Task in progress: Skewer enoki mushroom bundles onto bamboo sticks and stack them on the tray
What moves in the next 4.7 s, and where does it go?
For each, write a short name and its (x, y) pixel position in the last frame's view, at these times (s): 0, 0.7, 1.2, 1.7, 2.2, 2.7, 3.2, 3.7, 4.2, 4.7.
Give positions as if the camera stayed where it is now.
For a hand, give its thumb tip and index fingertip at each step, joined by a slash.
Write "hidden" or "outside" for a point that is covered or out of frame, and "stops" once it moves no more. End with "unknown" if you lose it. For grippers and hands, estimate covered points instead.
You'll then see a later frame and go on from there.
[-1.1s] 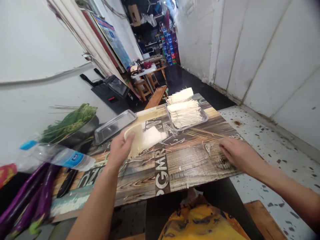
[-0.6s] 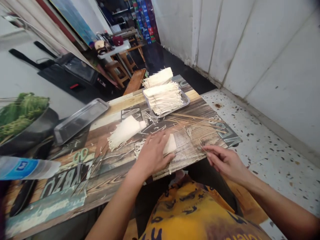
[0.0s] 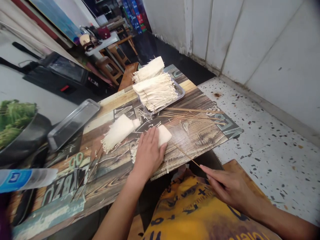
enoki mushroom bundle: (161, 137) (162, 136) (161, 136) (163, 136) (152, 139) (152, 139) (151, 138) (159, 135) stops
bamboo skewer: (186, 155) (186, 155) (185, 155) (184, 154) (182, 154) (179, 153) (177, 151) (180, 152) (178, 149) (176, 145)
left hand: (165, 143)/(160, 129) (165, 144)/(160, 129) (165, 144)/(160, 129) (165, 144)/(161, 129) (172, 151)/(165, 134) unknown
right hand: (211, 178)/(199, 165) (211, 178)/(198, 163) (210, 176)/(196, 164) (208, 175)/(194, 163) (205, 176)/(191, 163) (200, 175)/(186, 159) (192, 169)/(180, 157) (199, 175)/(186, 160) (198, 173)/(182, 157) (192, 168)/(179, 153)

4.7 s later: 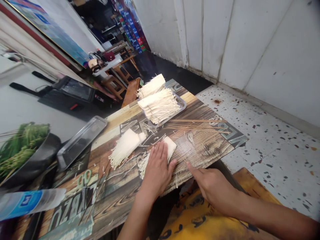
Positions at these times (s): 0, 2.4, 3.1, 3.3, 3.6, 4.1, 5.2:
enoki mushroom bundle: (166, 147) (157, 102) stops
enoki mushroom bundle: (124, 146) (124, 146) (126, 138) (125, 138) (120, 142) (143, 168) (164, 149)
bamboo skewer: hidden hidden hidden hidden (183, 127) (189, 148) (190, 168)
left hand: (175, 160)/(168, 144) (137, 119)/(131, 115) (133, 147)/(136, 141) (132, 146)/(135, 139) (111, 144)/(116, 135) (172, 166)/(170, 148) (165, 153)/(162, 140)
right hand: (201, 181)/(186, 165) (202, 152)/(197, 149) (204, 130)/(205, 134) (204, 127)/(204, 131) (202, 127)/(203, 129) (211, 167)/(203, 159) (221, 190)/(207, 180)

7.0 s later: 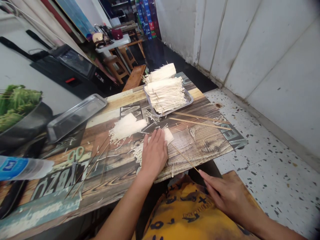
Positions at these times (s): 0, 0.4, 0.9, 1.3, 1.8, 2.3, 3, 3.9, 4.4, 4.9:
enoki mushroom bundle: (165, 138) (165, 138) (153, 142) (153, 142) (153, 141) (154, 140) (164, 138) (162, 138) (161, 132) (168, 145)
bamboo skewer: (186, 159) (183, 158) (183, 158) (181, 159) (180, 159) (178, 154) (179, 157) (180, 164) (170, 147) (194, 150)
left hand: (165, 141)/(164, 131) (165, 141)/(165, 131) (171, 150)/(168, 137) (172, 151)/(167, 137) (172, 151)/(168, 138) (172, 151)/(167, 137) (171, 147)/(164, 133) (168, 147)/(164, 133) (163, 139)/(165, 130) (145, 133)/(146, 123)
right hand: (210, 183)/(198, 170) (206, 183)/(197, 166) (207, 184)/(196, 167) (201, 185)/(191, 167) (196, 180)/(188, 167) (190, 174)/(182, 162) (193, 178)/(185, 159) (181, 166)/(174, 160) (183, 156)/(175, 161) (204, 159)/(198, 156)

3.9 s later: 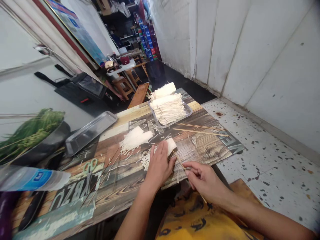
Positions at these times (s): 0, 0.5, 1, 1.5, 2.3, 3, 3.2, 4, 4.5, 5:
enoki mushroom bundle: (167, 147) (166, 142) (173, 153) (173, 153) (167, 157) (167, 157) (167, 157) (167, 157) (167, 157) (171, 155)
bamboo skewer: (184, 169) (175, 153) (196, 156) stops
enoki mushroom bundle: (135, 139) (135, 139) (131, 137) (132, 138) (133, 140) (121, 140) (121, 144) (99, 144) (135, 134) (128, 140)
small enoki mushroom clump: hidden hidden hidden hidden hidden hidden hidden (126, 136) (153, 147) (162, 141)
left hand: (173, 155)/(168, 142) (168, 147)/(169, 139) (152, 143)/(152, 134) (150, 142)/(153, 132) (133, 139)/(136, 139) (113, 129)/(118, 129) (113, 131)/(120, 132) (95, 129)/(104, 131) (136, 134)/(137, 134) (164, 142)/(163, 142)
right hand: (185, 170)/(178, 165) (185, 159)/(179, 165) (205, 163)/(201, 161) (209, 163)/(203, 159) (140, 143)/(136, 139) (115, 130)/(123, 129) (113, 132)/(123, 131) (133, 119)/(133, 121) (170, 139)/(172, 141) (208, 167)/(203, 166)

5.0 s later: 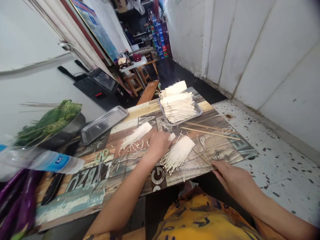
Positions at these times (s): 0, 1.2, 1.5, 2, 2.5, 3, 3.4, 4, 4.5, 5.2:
small enoki mushroom clump: (170, 139) (180, 138) stops
left hand: (172, 140)/(170, 140) (178, 140)/(180, 141) (179, 140)/(180, 141) (179, 140)/(180, 142) stops
right hand: (217, 170)/(211, 168) (223, 178)/(212, 166) (223, 178)/(212, 166) (223, 179)/(211, 165) (223, 178)/(211, 165) (223, 179)/(211, 166) (224, 179)/(210, 165) (223, 179)/(210, 164) stops

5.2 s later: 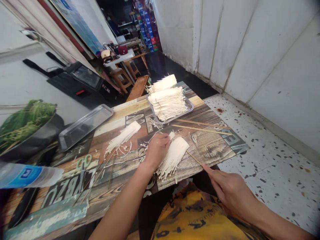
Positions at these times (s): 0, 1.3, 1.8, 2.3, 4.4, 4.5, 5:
enoki mushroom bundle: (173, 156) (168, 152) (159, 155) (161, 167) (168, 100) stops
bamboo skewer: (194, 159) (188, 152) (178, 160) hidden hidden hidden hidden
enoki mushroom bundle: (123, 136) (123, 136) (123, 136) (123, 136) (123, 136) (123, 136) (131, 131)
small enoki mushroom clump: (170, 137) (162, 144) hidden hidden hidden hidden hidden
left hand: (171, 140)/(172, 144) (161, 137)/(165, 135) (156, 150)/(139, 126) (154, 166)/(157, 164) (129, 154)/(128, 144) (129, 154)/(128, 145) (130, 136)/(128, 128)
right hand: (213, 177)/(202, 164) (204, 166)/(192, 156) (203, 178)/(187, 169) unknown

